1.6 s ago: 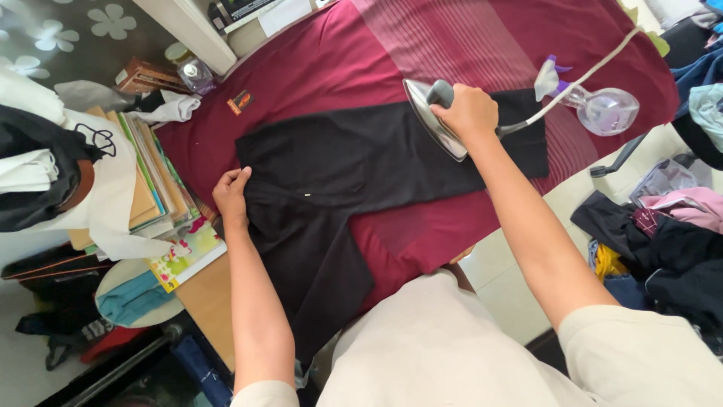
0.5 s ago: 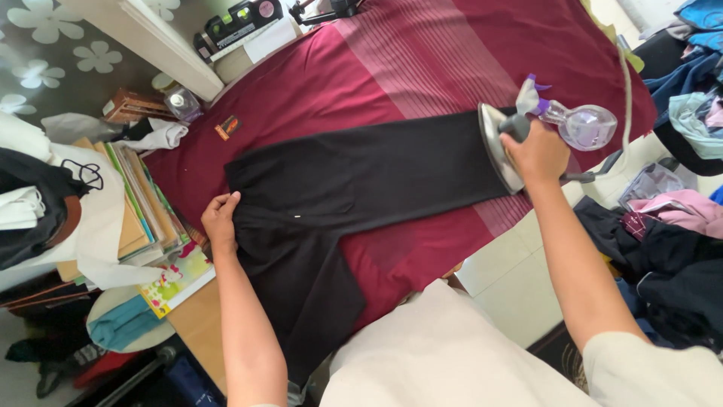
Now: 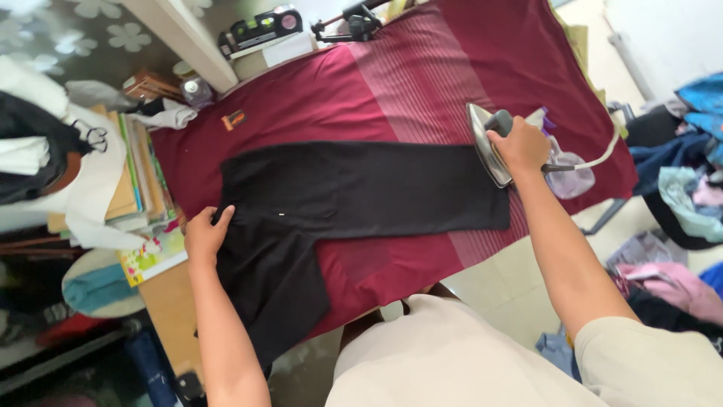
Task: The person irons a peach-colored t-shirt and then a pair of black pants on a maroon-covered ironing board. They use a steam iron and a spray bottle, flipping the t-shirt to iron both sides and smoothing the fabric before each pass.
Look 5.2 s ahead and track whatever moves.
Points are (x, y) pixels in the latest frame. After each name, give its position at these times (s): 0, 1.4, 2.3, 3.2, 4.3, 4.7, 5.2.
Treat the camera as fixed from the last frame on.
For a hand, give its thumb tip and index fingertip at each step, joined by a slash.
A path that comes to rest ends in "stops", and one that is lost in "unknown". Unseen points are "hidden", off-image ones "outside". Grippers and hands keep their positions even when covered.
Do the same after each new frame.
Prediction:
steam iron: (496, 142) (477, 100) (477, 100) (477, 100) (403, 182) (339, 218) (286, 263)
black pants: (314, 211) (258, 82) (341, 202) (333, 190) stops
clear spray bottle with purple trigger: (567, 173) (567, 173) (567, 173) (511, 225) (568, 156) stops
left hand: (233, 209)/(221, 216) (102, 123)/(103, 88) (252, 254)/(240, 264) (236, 284)/(237, 282) (249, 254)/(232, 260) (257, 268)/(252, 276) (251, 268)/(248, 273)
right hand: (488, 134)/(512, 129) (420, 107)/(411, 106) (520, 206)/(538, 187) (475, 221)/(457, 210) (401, 182)/(416, 159) (338, 215)/(350, 199) (297, 261)/(305, 246)

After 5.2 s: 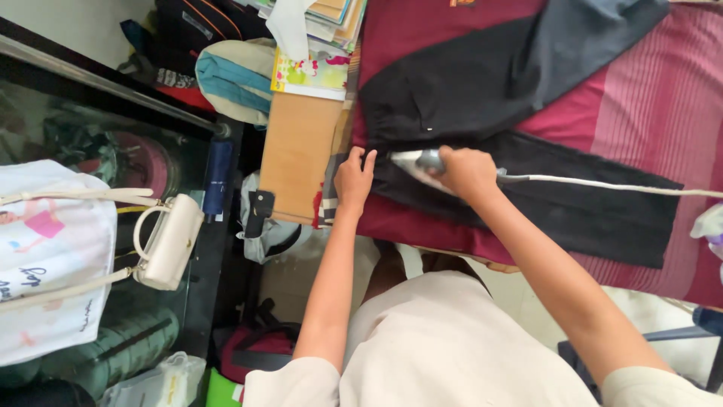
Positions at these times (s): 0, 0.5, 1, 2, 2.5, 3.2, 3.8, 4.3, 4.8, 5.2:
steam iron: (435, 170) (491, 204) (452, 189) (437, 157) (504, 194) (528, 208) (545, 189) (654, 184) (670, 198) (680, 206)
left hand: (374, 153)/(364, 156) (376, 154)/(365, 158) (375, 154)/(367, 160) (367, 152)/(361, 157) (368, 148)/(364, 154) (376, 148)/(364, 154) (478, 171)/(488, 147) (469, 159)/(467, 126) stops
right hand: (427, 174)/(444, 165) (484, 217)/(505, 208) (443, 203)/(453, 190) (419, 164)/(439, 156) (494, 206)/(512, 197) (513, 211)/(534, 206) (515, 189)/(537, 191) (633, 177)/(660, 188) (643, 192)/(667, 206) (653, 204)/(676, 219)

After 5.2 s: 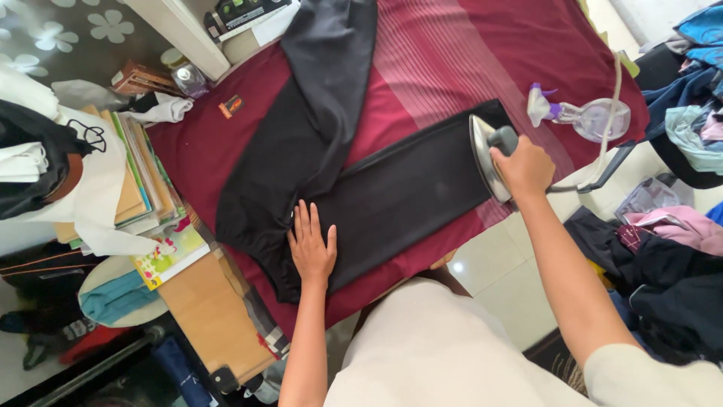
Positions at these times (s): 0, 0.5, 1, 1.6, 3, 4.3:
steam iron: (496, 156) (490, 135) (477, 63) (493, 187) hidden hidden
black pants: (333, 190) (333, 190) (351, 187) (396, 246) outside outside
left hand: (333, 225)/(311, 203) (307, 237)/(289, 227) (276, 270)/(254, 274) (392, 355)/(377, 344) outside outside
right hand: (492, 151)/(517, 149) (481, 128)/(502, 119) (465, 56)/(485, 27) (409, 369)/(391, 385) outside outside

